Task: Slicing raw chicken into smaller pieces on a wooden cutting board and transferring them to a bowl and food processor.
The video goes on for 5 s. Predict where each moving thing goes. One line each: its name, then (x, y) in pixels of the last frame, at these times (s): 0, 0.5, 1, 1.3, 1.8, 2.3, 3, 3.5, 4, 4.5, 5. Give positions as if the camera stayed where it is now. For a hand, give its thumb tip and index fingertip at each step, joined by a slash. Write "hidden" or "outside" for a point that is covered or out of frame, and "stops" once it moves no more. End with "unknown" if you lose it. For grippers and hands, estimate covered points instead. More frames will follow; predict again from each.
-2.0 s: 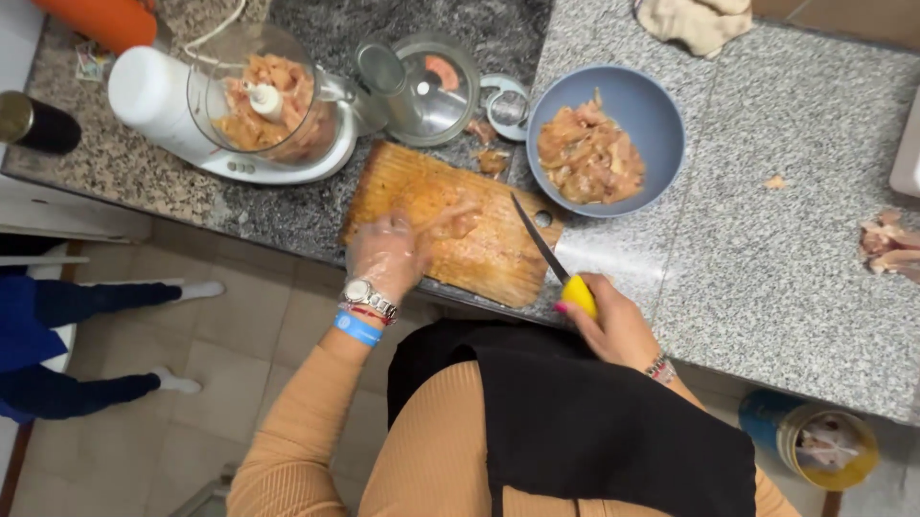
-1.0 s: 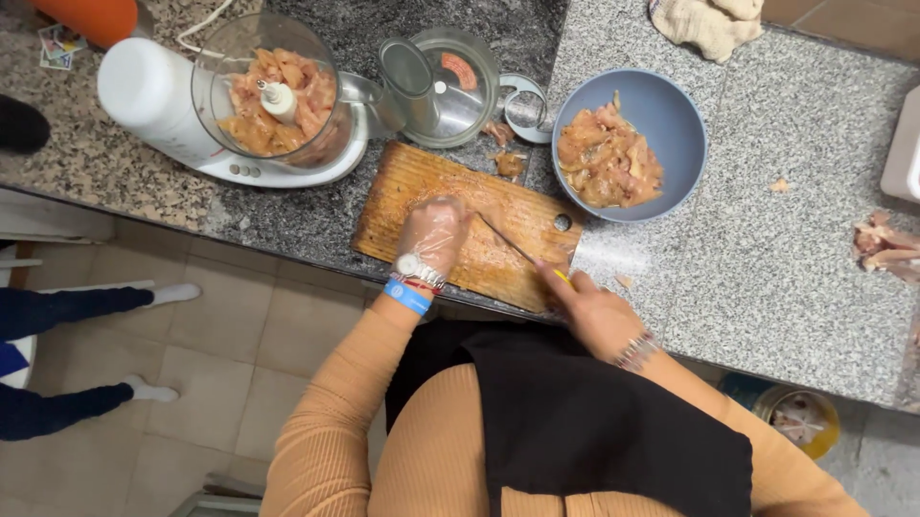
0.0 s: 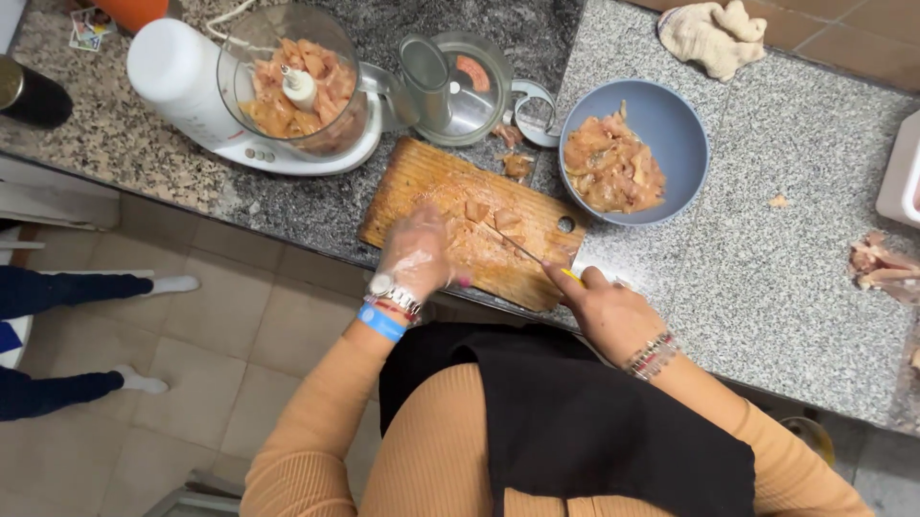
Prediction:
yellow-handled knife: (535, 257) (492, 253) (499, 260) (464, 251) (532, 290) (597, 300) (576, 293) (580, 286) (577, 287) (565, 280) (525, 288)
raw chicken piece: (476, 218) (477, 227) (481, 227) (473, 228) (478, 227) (519, 238) (375, 92) hidden hidden hidden hidden
left hand: (469, 270)/(434, 223) (463, 236)/(441, 236) (442, 256)/(415, 244) (438, 237)/(429, 239) (434, 219)/(421, 218) (528, 275)/(533, 247) (374, 100)/(382, 102) (341, 52)/(348, 58) (497, 264)/(498, 250) (464, 216)/(458, 222) (453, 254)/(456, 254)
right hand: (577, 306)/(547, 263) (536, 290)/(500, 253) (537, 306)/(513, 262) (499, 294)/(476, 257) (558, 334)/(545, 291) (609, 349)/(608, 302) (582, 342)/(587, 293) (586, 335)/(592, 287) (590, 337)/(589, 288) (574, 331)/(580, 285) (532, 333)/(540, 287)

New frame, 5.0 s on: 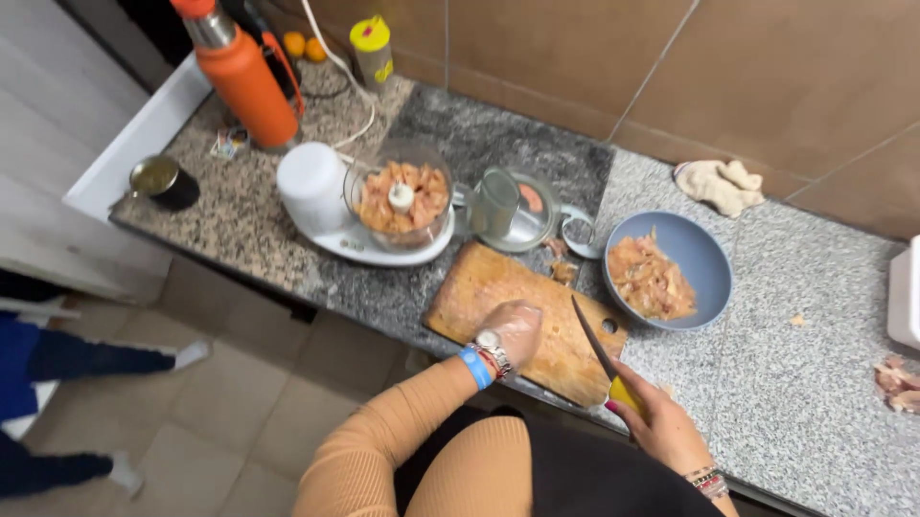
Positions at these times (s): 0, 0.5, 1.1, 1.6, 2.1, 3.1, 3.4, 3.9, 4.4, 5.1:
yellow-handled knife: (602, 359) (587, 348) (603, 353) (710, 351) (756, 359) (756, 381) (787, 392) (800, 368) (803, 373) (732, 374)
raw chicken piece: hidden hidden hidden hidden hidden hidden hidden hidden (690, 242) (623, 285)
left hand: (532, 326)/(533, 327) (445, 214)/(447, 219) (438, 198)/(440, 192) (488, 210)/(482, 208) (693, 278)/(687, 255) (655, 243)/(644, 214) (671, 248)/(664, 244) (687, 266)/(691, 250) (697, 247)/(680, 245) (629, 286)/(630, 280)
right hand: (611, 404)/(617, 360) (586, 391)/(599, 349) (593, 394)/(624, 350) (696, 403)/(715, 395) (728, 419)/(747, 394) (731, 422)/(740, 419) (757, 424)/(767, 429) (774, 400)/(785, 405) (777, 403)/(786, 406) (720, 413)/(729, 413)

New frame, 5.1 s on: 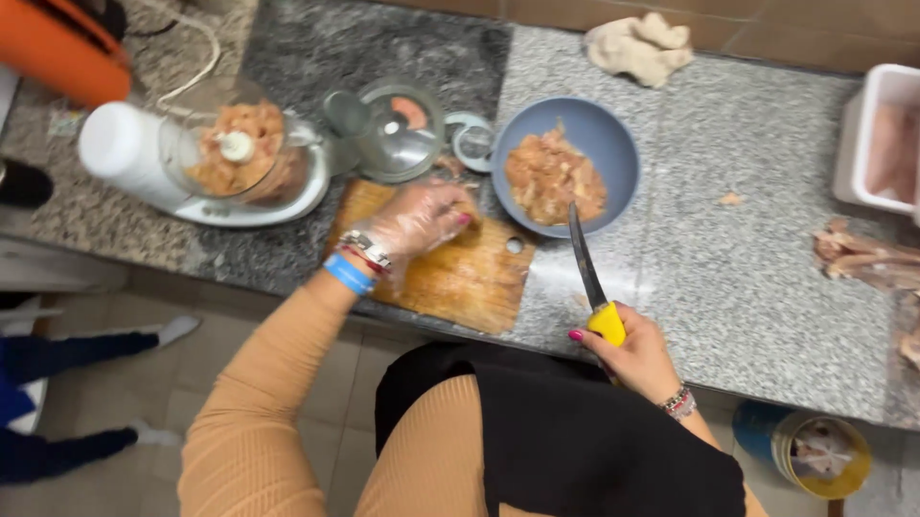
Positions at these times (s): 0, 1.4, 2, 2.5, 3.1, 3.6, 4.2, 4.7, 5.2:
yellow-handled knife: (594, 289) (449, 249) (429, 255) (448, 272) (446, 288) (411, 259) (403, 257) (373, 254) (415, 279)
raw chicken piece: (463, 218) (410, 228) (397, 234) (385, 233) (388, 241) (387, 241) (387, 243) (378, 244) (402, 240)
left hand: (467, 218)/(471, 210) (409, 229)/(403, 232) (390, 251)/(377, 247) (372, 256)/(357, 245) (369, 254)/(359, 250) (370, 261)/(356, 264) (346, 249)/(343, 254) (333, 245)/(326, 241) (325, 243)/(326, 239)
right hand: (579, 332)/(592, 329) (466, 287)/(454, 251) (443, 288)/(428, 252) (476, 315)/(461, 275) (472, 324)/(455, 287) (434, 303)/(419, 264) (436, 294)/(411, 256) (410, 285)/(384, 252) (443, 315)/(426, 281)

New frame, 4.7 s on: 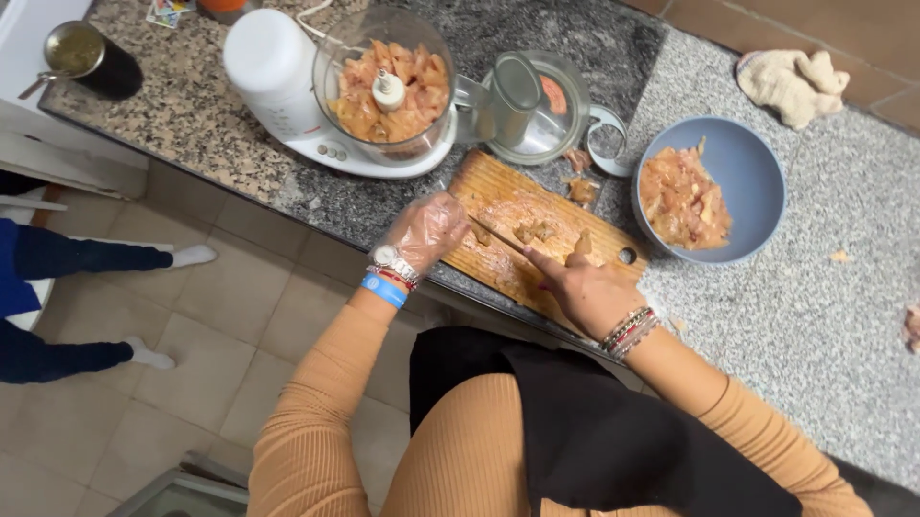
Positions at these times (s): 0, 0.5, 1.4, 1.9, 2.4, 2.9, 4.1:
yellow-handled knife: (516, 247) (543, 280) (577, 293) (579, 303) (603, 303) (587, 304) (636, 321)
raw chicken piece: (506, 234) (528, 235) (528, 235) (528, 235) (528, 235) (528, 235) (575, 244)
left hand: (467, 226)/(458, 219) (464, 222)/(464, 218) (471, 234)/(466, 225) (485, 236)/(479, 237) (502, 244)/(494, 243) (487, 254)/(491, 249) (583, 271)/(591, 257)
right hand: (550, 288)/(528, 248) (567, 323)/(555, 285) (599, 342)/(590, 297) (604, 335)/(592, 299) (626, 347)/(615, 305) (608, 343)/(599, 301) (642, 365)/(648, 324)

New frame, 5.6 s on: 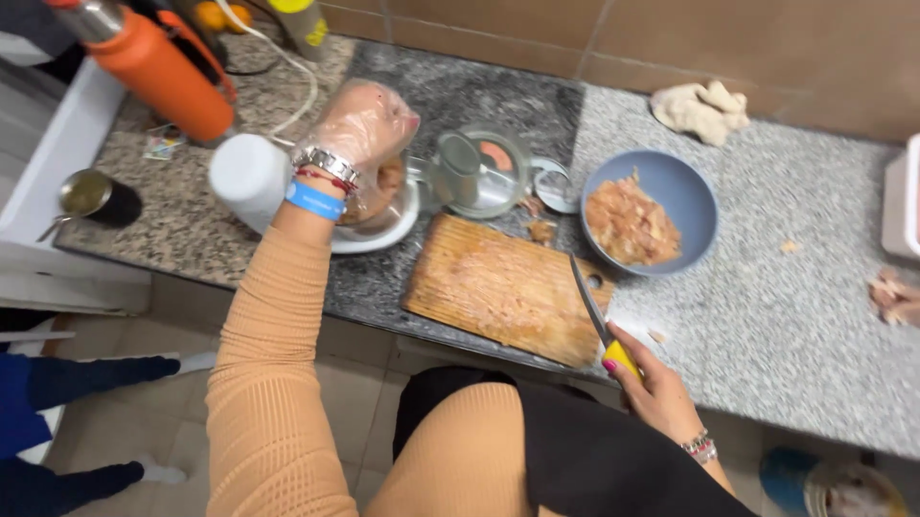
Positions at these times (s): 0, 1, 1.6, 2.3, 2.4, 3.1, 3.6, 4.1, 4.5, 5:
yellow-handled knife: (598, 323) (785, 332) (776, 332) (668, 322) (659, 327) (636, 332) (572, 294) (566, 304) (623, 333) (629, 330)
raw chicken piece: hidden hidden (691, 166) (554, 257) (565, 265) (541, 264) (531, 271) (531, 273) (560, 296) (565, 292)
left hand: (411, 124)/(395, 135) (630, 180)/(624, 180) (694, 183)/(676, 175) (558, 265)/(554, 251) (572, 268)/(575, 243) (554, 267)/(542, 262) (534, 286)/(505, 284) (529, 281)/(514, 278) (547, 303)/(511, 274) (566, 303)/(568, 301)
right hand: (610, 366)/(614, 327) (782, 372)/(785, 380) (780, 376)/(785, 373) (679, 369)/(688, 363) (668, 371)/(678, 363) (650, 376)/(661, 366) (600, 332)/(578, 292) (601, 342)/(574, 305) (645, 377)/(639, 330) (645, 371)/(649, 332)

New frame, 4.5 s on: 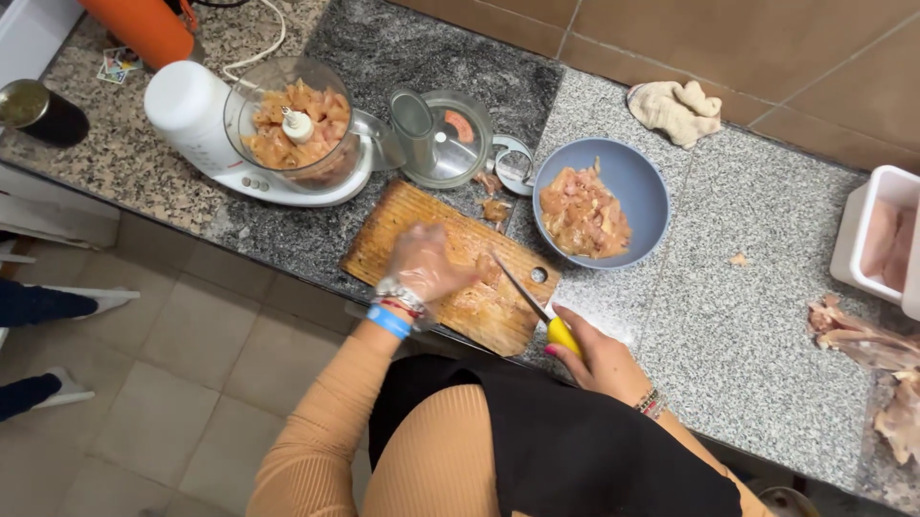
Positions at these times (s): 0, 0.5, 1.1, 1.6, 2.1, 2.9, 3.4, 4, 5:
yellow-handled knife: (538, 309) (545, 307) (461, 207) (460, 242) (551, 253) (659, 296) (671, 311) (667, 319) (500, 287)
raw chicken piece: (486, 267) (495, 265) (264, 48) (242, 53) hidden hidden hidden hidden hidden
raw chicken piece: hidden hidden hidden hidden hidden hidden (597, 180) (558, 174) (451, 250)
left hand: (471, 271)/(442, 240) (494, 276)/(497, 275) (281, 59)/(276, 41) (251, 50)/(249, 34) (382, 56)/(381, 46) (563, 186)/(564, 187) (580, 181)/(583, 178) (557, 187)/(560, 186) (452, 247)/(437, 250)
right hand: (551, 353)/(554, 307) (553, 348)/(565, 311) (461, 245)/(479, 212) (455, 271)/(475, 243) (530, 287)/(562, 275) (635, 322)/(660, 322) (644, 338)/(672, 335) (644, 350)/(670, 342) (518, 330)/(506, 289)

